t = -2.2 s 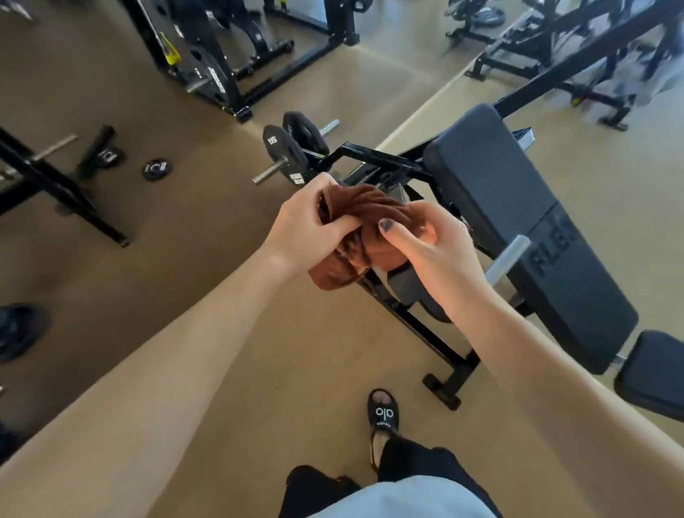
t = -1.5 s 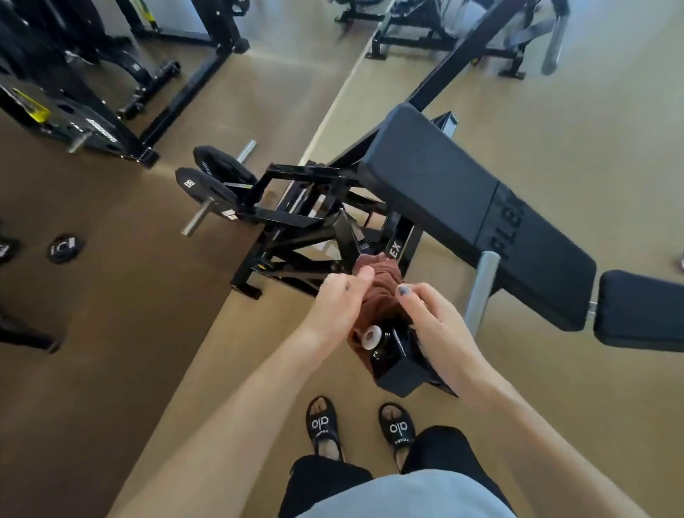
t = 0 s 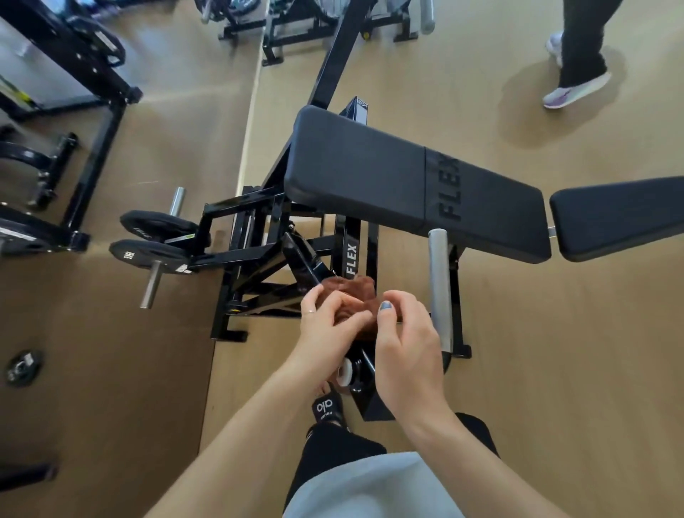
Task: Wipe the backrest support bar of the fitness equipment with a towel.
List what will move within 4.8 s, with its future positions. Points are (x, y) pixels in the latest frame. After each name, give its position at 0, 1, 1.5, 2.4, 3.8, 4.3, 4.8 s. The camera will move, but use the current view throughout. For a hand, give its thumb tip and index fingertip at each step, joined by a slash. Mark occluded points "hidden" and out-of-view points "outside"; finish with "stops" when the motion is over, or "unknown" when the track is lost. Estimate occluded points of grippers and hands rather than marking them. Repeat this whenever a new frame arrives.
brown towel: (351, 297) (345, 289) (341, 285) (301, 240) (281, 265) (262, 264) (259, 269)
left hand: (374, 311)/(368, 308) (362, 304)/(351, 287) (358, 304)/(353, 289) (310, 239)/(309, 233) (280, 245)/(286, 255) (267, 260)/(264, 262) (257, 263)/(256, 262)
right hand: (387, 300)/(378, 291) (376, 305)/(366, 301) (379, 308)/(369, 308) (290, 310)/(337, 282) (292, 267)/(300, 227) (247, 251)/(267, 254) (243, 254)/(260, 265)

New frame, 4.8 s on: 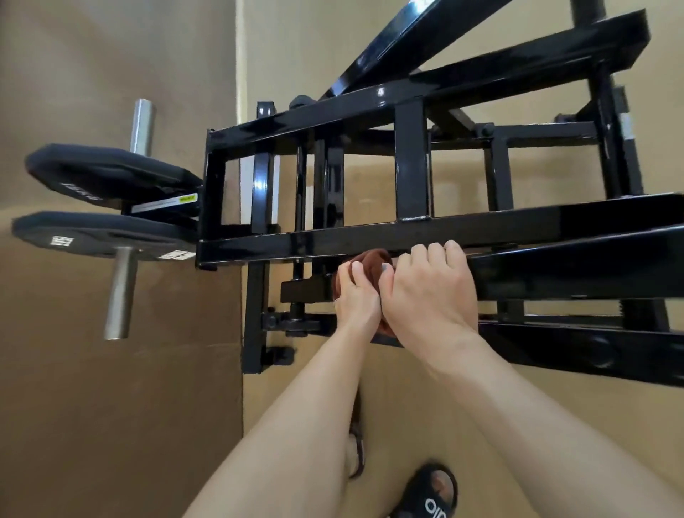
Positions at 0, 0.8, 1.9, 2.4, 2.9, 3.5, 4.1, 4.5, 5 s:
brown towel: (369, 272) (336, 288) (311, 286) (316, 294) (469, 318) (422, 328) (476, 337) (500, 325) (405, 327)
left hand: (368, 262)/(355, 256) (331, 273)/(328, 254) (316, 291)/(312, 287) (322, 295)/(319, 295) (474, 338)/(463, 322) (418, 349)/(425, 316) (466, 354)/(473, 314) (486, 345)/(494, 310) (401, 339)/(403, 309)
right hand: (388, 258)/(411, 278) (348, 262)/(376, 265) (347, 264)/(376, 261) (347, 264)/(375, 263) (524, 372)/(559, 327) (532, 392)/(555, 347) (599, 418)/(651, 382) (530, 375)/(590, 357) (479, 380)/(502, 337)

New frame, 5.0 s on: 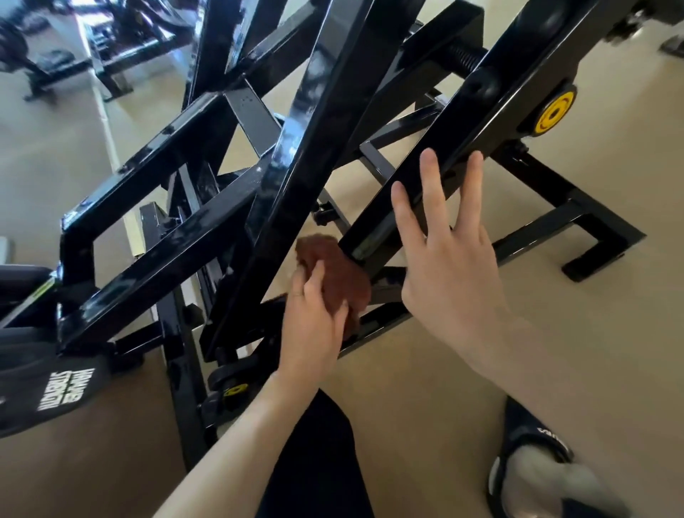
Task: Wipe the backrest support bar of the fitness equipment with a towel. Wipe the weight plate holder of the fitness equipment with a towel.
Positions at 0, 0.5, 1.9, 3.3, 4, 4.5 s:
brown towel: (337, 278) (277, 344) (561, 29) outside outside outside
left hand: (341, 294)/(323, 258) (273, 377)/(261, 341) (563, 13)/outside outside outside outside
right hand: (427, 254)/(408, 182) (419, 269)/(396, 194) (588, 148)/(648, 30) outside outside outside

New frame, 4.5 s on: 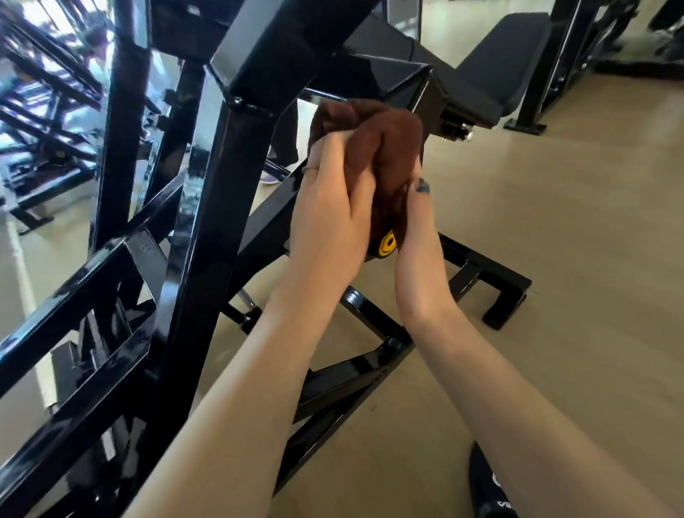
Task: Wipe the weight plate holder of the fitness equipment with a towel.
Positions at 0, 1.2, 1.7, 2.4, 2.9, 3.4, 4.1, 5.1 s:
brown towel: (376, 160) (259, 371) (94, 367) (99, 398) (81, 411) (55, 429) (110, 379) (163, 257)
left hand: (363, 154)/(360, 135) (265, 386)/(253, 357) (74, 331)/(70, 296) (92, 418)/(99, 378) (79, 426)/(81, 392) (48, 425)/(50, 408) (104, 372)/(97, 347) (158, 240)/(161, 224)
right hand: (409, 176)/(397, 154) (276, 338)/(309, 275) (152, 325)/(159, 271) (113, 360)/(147, 322) (97, 383)/(140, 336) (51, 422)/(109, 361) (49, 393)/(122, 354) (122, 304)/(184, 312)

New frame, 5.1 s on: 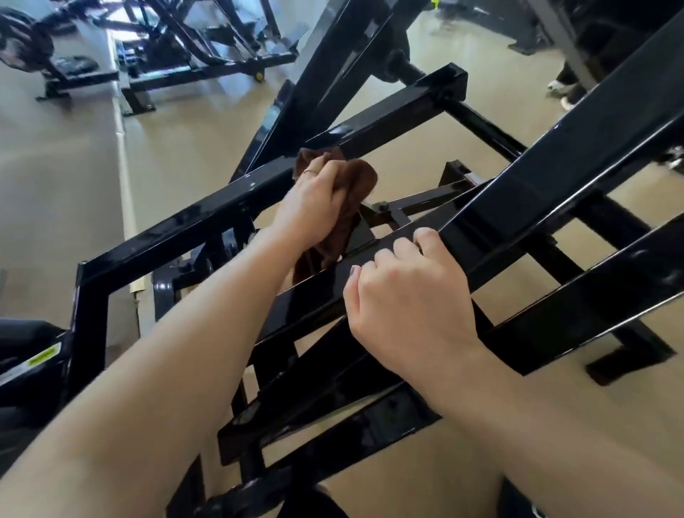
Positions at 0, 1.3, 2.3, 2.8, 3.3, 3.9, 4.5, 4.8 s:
brown towel: (340, 201) (336, 248) (192, 382) (584, 470) (548, 493) (494, 434) (484, 445) (440, 400)
left hand: (346, 182)/(348, 164) (338, 265)/(351, 239) (218, 392)/(226, 360) (601, 417)/(638, 394) (555, 441)/(498, 373) (491, 376)/(450, 322) (425, 467)/(390, 454) (486, 383)/(438, 357)
right hand: (359, 256)/(394, 281) (368, 249)/(393, 277) (377, 387)/(369, 323) (647, 422)/(552, 376) (572, 444)/(554, 423) (497, 392)/(486, 384) (500, 415)/(504, 399) (463, 371)/(439, 355)

